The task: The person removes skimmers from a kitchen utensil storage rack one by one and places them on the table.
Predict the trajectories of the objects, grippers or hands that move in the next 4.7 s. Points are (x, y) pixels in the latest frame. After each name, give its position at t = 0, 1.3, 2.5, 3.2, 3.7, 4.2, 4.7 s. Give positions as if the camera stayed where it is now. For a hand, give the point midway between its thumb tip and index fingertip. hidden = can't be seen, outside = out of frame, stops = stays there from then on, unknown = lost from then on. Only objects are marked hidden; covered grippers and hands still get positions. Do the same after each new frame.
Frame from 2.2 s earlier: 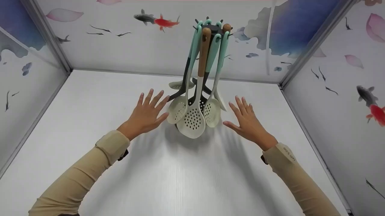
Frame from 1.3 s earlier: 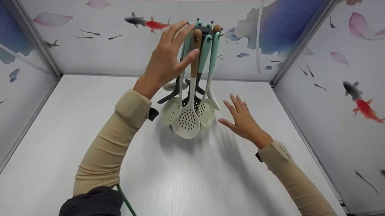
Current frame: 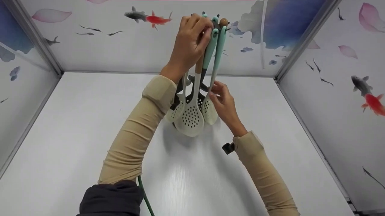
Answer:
cream skimmer with mint handle: (214, 78) (221, 85) (230, 106) (225, 116) (219, 123) (218, 122) (220, 127)
right hand: (214, 89) (220, 93) (230, 111) (226, 123) (221, 131) (218, 128) (216, 117)

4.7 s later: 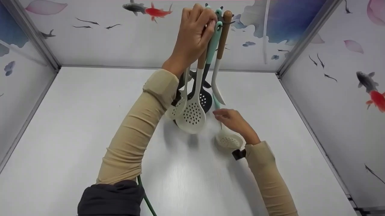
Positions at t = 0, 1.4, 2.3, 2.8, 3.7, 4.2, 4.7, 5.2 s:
white skimmer with wooden handle: (217, 67) (219, 74) (238, 84) (250, 101) (242, 114) (238, 117) (237, 117) (239, 127)
right hand: (218, 114) (219, 85) (238, 92) (251, 106) (243, 121) (236, 126) (236, 120) (229, 107)

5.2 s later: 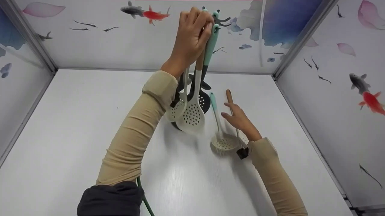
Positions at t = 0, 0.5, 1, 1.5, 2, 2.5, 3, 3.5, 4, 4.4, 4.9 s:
black skimmer with mint handle: (205, 71) (205, 71) (204, 72) (210, 78) (219, 80) (222, 80) (232, 78) (255, 86) (265, 99) (270, 106) (267, 115)
right hand: (226, 108) (216, 90) (205, 82) (211, 89) (222, 89) (225, 90) (234, 89) (254, 95) (266, 104) (272, 111) (271, 118)

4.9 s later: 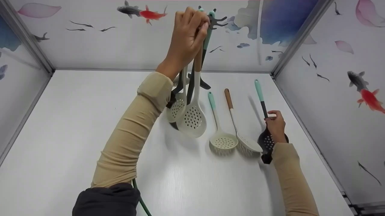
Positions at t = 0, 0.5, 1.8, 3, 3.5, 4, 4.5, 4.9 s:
black skimmer with mint handle: (265, 113) (259, 118) (259, 119) (263, 122) stops
large white skimmer with wooden handle: (197, 84) (197, 84) (197, 84) (197, 86) (203, 89) (202, 88) (203, 88) (219, 83)
right hand: (269, 116) (262, 122) (256, 122) (202, 98) (205, 100) (205, 101) (207, 100) (218, 97)

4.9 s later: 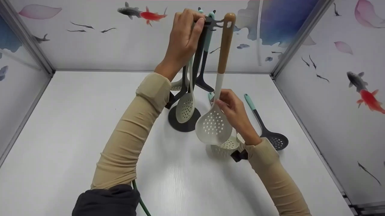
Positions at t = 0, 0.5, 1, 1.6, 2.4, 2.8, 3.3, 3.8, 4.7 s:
large white skimmer with wooden handle: (219, 84) (251, 87) (279, 89) (295, 103) (288, 120) (283, 126) stops
right hand: (218, 98) (246, 98) (280, 99) (297, 111) (291, 127) (285, 131) (281, 127) (269, 106) (215, 27)

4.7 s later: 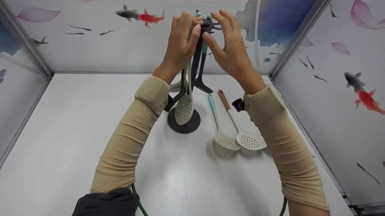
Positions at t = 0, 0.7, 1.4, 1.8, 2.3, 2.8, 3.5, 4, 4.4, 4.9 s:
cream skimmer with mint handle: (189, 77) (189, 77) (189, 77) (193, 75) (191, 77) (185, 78) (156, 101) (155, 110) (153, 115) (152, 119)
left hand: (204, 30) (206, 31) (193, 50) (196, 69) (194, 71) (187, 72) (161, 93) (158, 102) (156, 108) (154, 115)

